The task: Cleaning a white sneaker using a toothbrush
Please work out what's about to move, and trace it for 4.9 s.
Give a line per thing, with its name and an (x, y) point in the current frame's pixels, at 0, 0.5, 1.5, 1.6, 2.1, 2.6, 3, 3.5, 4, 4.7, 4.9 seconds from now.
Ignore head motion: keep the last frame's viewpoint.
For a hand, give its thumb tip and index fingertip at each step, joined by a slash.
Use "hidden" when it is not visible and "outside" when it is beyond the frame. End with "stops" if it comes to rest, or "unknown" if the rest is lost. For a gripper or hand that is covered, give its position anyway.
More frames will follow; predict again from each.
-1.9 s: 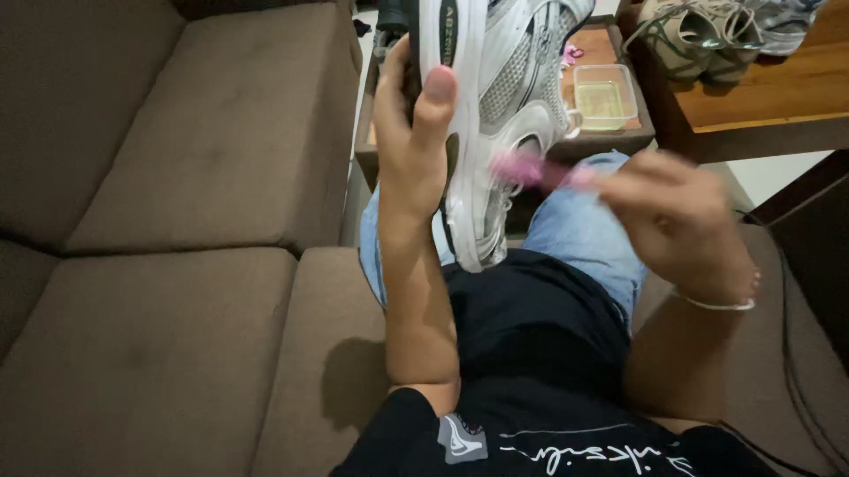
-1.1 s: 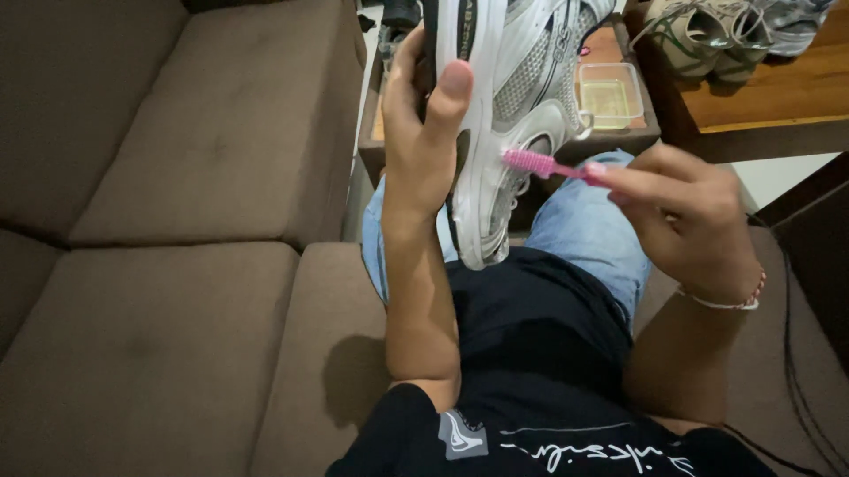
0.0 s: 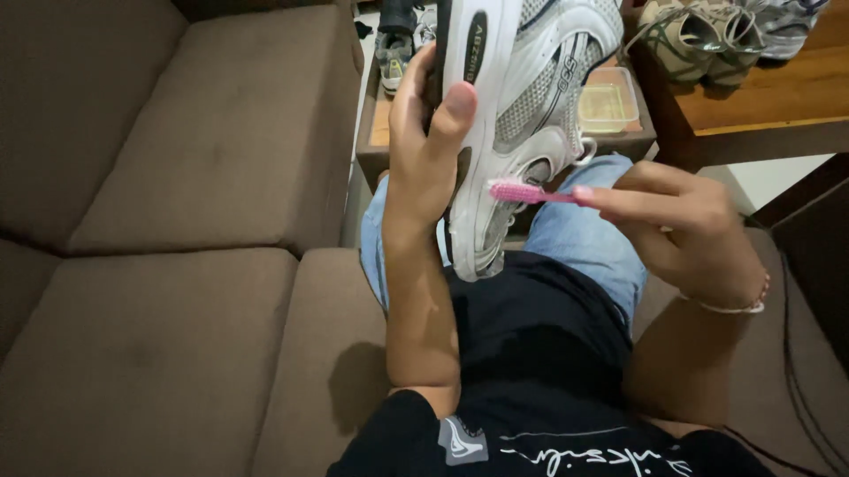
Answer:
white and silver New Balance sneaker: (520, 117) (503, 126) (453, 120) (451, 122) (453, 116) (484, 114) (488, 116) (499, 116) (503, 110) (507, 98) (515, 103)
pink toothbrush: (557, 196) (577, 189) (585, 148) (534, 202) (532, 184) (556, 165) (542, 191) (545, 196) (554, 190) (559, 178) (564, 183)
left hand: (462, 89)/(461, 39) (429, 84)/(482, 85) (334, 58)/(390, 2) (333, 60)/(389, 8) (339, 57)/(396, 9) (387, 66)/(409, 28) (406, 90)/(401, 56) (414, 61)/(465, 37) (422, 53)/(467, 28) (425, 31)/(485, 9) (442, 36)/(501, 23)
right hand: (601, 207)/(579, 190) (620, 200)/(597, 182) (616, 158)/(599, 148) (574, 211)/(549, 195) (568, 203)/(550, 190) (590, 180)/(575, 162) (581, 201)/(560, 182) (589, 207)/(563, 192) (596, 208)/(578, 185) (597, 190)/(577, 171) (601, 195)/(583, 177)

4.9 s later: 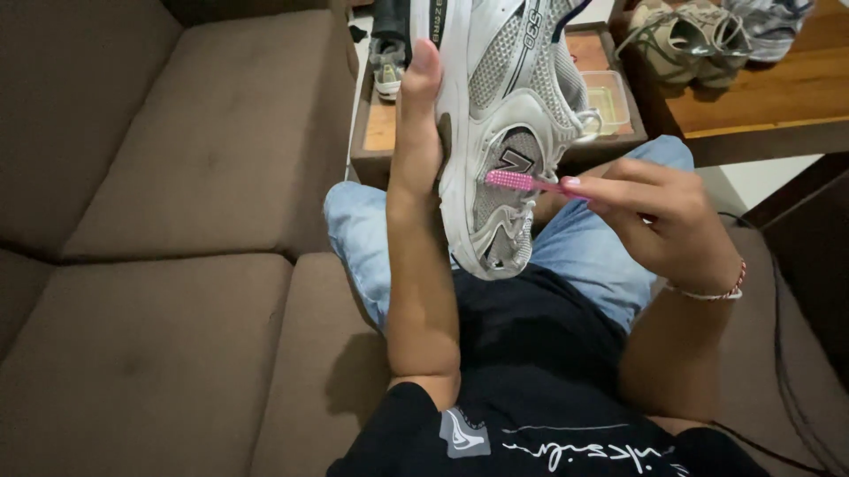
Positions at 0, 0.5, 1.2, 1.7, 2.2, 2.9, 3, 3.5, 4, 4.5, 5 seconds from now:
white and silver New Balance sneaker: (501, 109) (497, 108) (481, 112) (434, 108) (426, 106) (399, 106) (397, 110) (425, 110) (480, 118) (494, 104) (518, 112)
pink toothbrush: (552, 187) (553, 183) (533, 215) (520, 188) (525, 195) (560, 197) (558, 219) (545, 221) (564, 163) (551, 180) (566, 179)
left hand: (427, 44)/(486, 29) (417, 47)/(472, 19) (383, 49)/(443, 23) (314, 67)/(347, 11) (305, 80)/(338, 22) (269, 77)/(292, 17) (268, 74)/(296, 22) (301, 75)/(348, 17) (400, 65)/(400, 112) (437, 81)/(432, 30) (452, 89)/(454, 31)
right hand: (589, 197)/(570, 181) (593, 196)/(572, 175) (576, 232)/(543, 207) (554, 206)/(533, 185) (555, 213)/(533, 193) (600, 215)/(572, 186) (605, 236)/(567, 213) (592, 226)/(565, 212) (600, 167)/(585, 158) (593, 188)/(573, 174) (600, 184)/(584, 174)

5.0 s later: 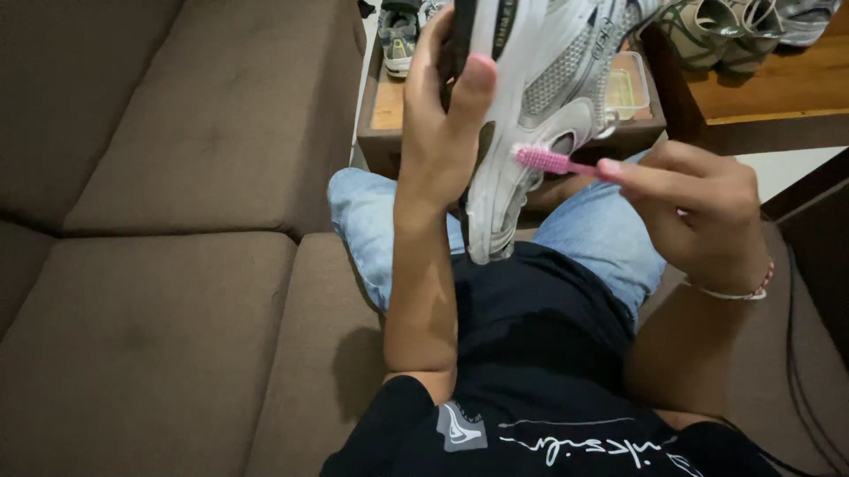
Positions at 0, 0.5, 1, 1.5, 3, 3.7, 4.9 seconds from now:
white and silver New Balance sneaker: (544, 95) (566, 104) (567, 109) (563, 113) (546, 103) (485, 103) (573, 105)
pink toothbrush: (586, 168) (677, 99) (630, 130) (562, 194) (598, 164) (582, 158) (684, 108)
left hand: (479, 66)/(479, 7) (506, 104)/outside (513, 93)/(500, 6) (516, 95)/(497, 16) (481, 59)/(499, 49) (354, 42)/outside (523, 124)/(501, 2)
right hand: (622, 175)/(607, 164) (689, 128)/(688, 99) (670, 143)/(655, 128) (607, 204)/(582, 185) (632, 183)/(616, 166) (613, 168)/(602, 154) (701, 136)/(695, 108)

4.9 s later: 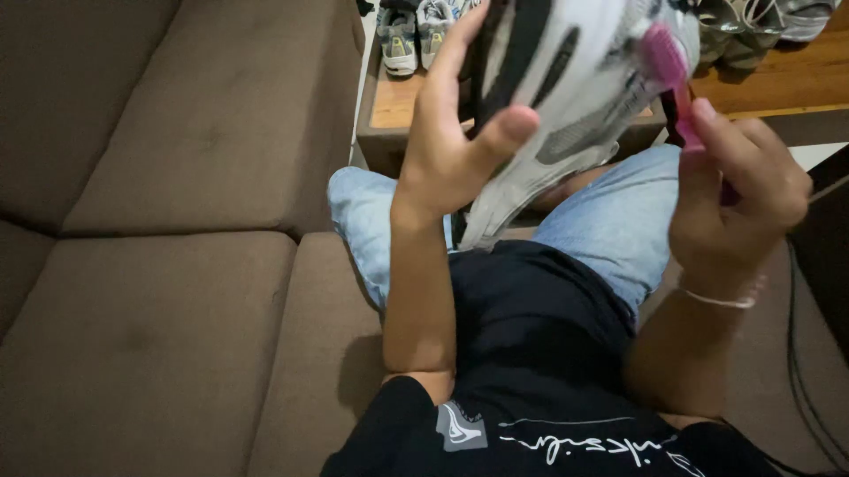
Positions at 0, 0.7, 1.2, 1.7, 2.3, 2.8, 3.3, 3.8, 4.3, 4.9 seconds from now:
white and silver New Balance sneaker: (573, 103) (585, 99) (560, 102) (519, 95) (512, 103) (495, 111) (486, 107) (485, 105) (458, 100) (485, 108)
pink toothbrush: (685, 106) (697, 111) (632, 146) (588, 175) (577, 179) (563, 199) (556, 189) (563, 185) (558, 184) (562, 170)
left hand: (523, 122)/(501, 1) (547, 142)/(502, 4) (516, 111)/outside (458, 54)/outside (430, 49)/(427, 101) (392, 81)/(380, 41) (359, 49)/outside (365, 51)/(352, 14) (331, 52)/(318, 23) (367, 57)/(398, 8)
right hand: (702, 134)/(695, 107) (705, 145)/(710, 113) (660, 153)/(649, 143) (618, 182)/(604, 164) (610, 186)/(597, 170) (605, 211)/(584, 190) (597, 200)/(576, 181) (604, 203)/(584, 180) (595, 196)/(573, 177) (594, 176)/(581, 165)

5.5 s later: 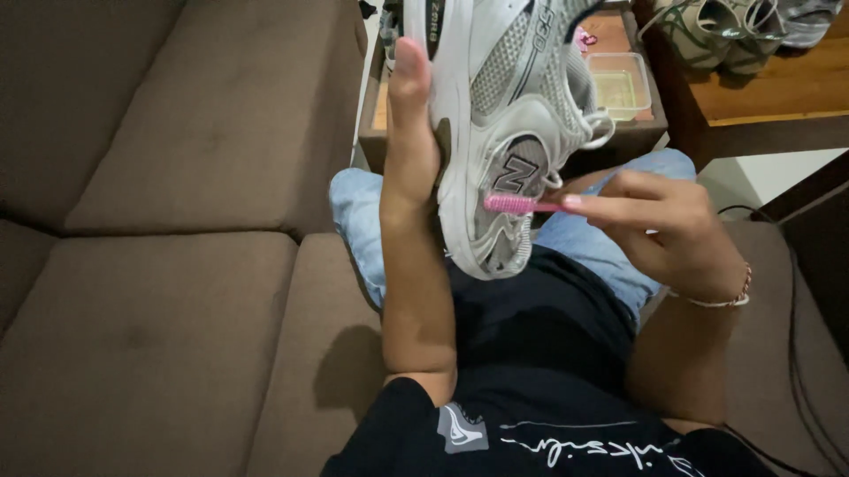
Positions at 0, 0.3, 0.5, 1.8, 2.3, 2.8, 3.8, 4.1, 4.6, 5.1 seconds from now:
white and silver New Balance sneaker: (504, 114) (514, 119) (525, 118) (591, 87) (583, 76) (607, 89) (640, 72) (574, 58) (535, 57) (513, 62)
pink toothbrush: (549, 205) (565, 193) (571, 190) (706, 114) (722, 97) (785, 94) (598, 138) (534, 157) (596, 80) (628, 68)
left hand: (415, 76)/(405, 34) (425, 79)/(421, 57) (438, 67)/(475, 36) (571, 182)/(514, 22) (575, 153)/(526, 27) (629, 116)/(683, 107) (590, 77)/(594, 109) (532, 78)/(539, 66) (465, 87)/(439, 16) (431, 89)/(419, 9)
right hand: (593, 209)/(570, 202) (600, 202)/(582, 190) (597, 199)/(585, 187) (722, 151)/(714, 123) (716, 141)/(733, 105) (758, 116)/(712, 88) (586, 135)/(602, 163) (555, 175)/(576, 105) (623, 123)/(611, 92) (648, 108)/(644, 75)

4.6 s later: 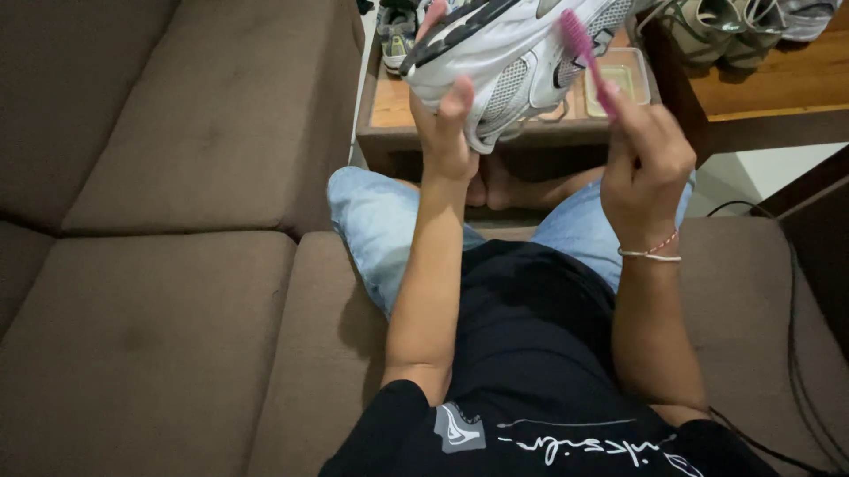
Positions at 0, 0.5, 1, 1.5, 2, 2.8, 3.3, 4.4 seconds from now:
white and silver New Balance sneaker: (533, 50) (511, 55) (510, 42) (501, 38) (510, 35) (510, 39) (513, 40) (508, 52)
pink toothbrush: (596, 73) (628, 61) (542, 112) (625, 54) (681, 44) (577, 88) (704, 48) (621, 76)
left hand: (463, 81)/(436, 9) (428, 83)/(415, 2) (456, 70)/(417, 19) (421, 45)/(438, 64) (392, 34)/(436, 6) (393, 41)/(435, 13) (397, 50)/(423, 37) (391, 66)/(448, 27)
right hand: (624, 116)/(610, 85) (649, 101)/(644, 68) (581, 140)/(560, 116) (650, 96)/(637, 68) (692, 81)/(696, 43) (601, 122)/(590, 99) (699, 80)/(717, 38) (640, 111)/(630, 85)

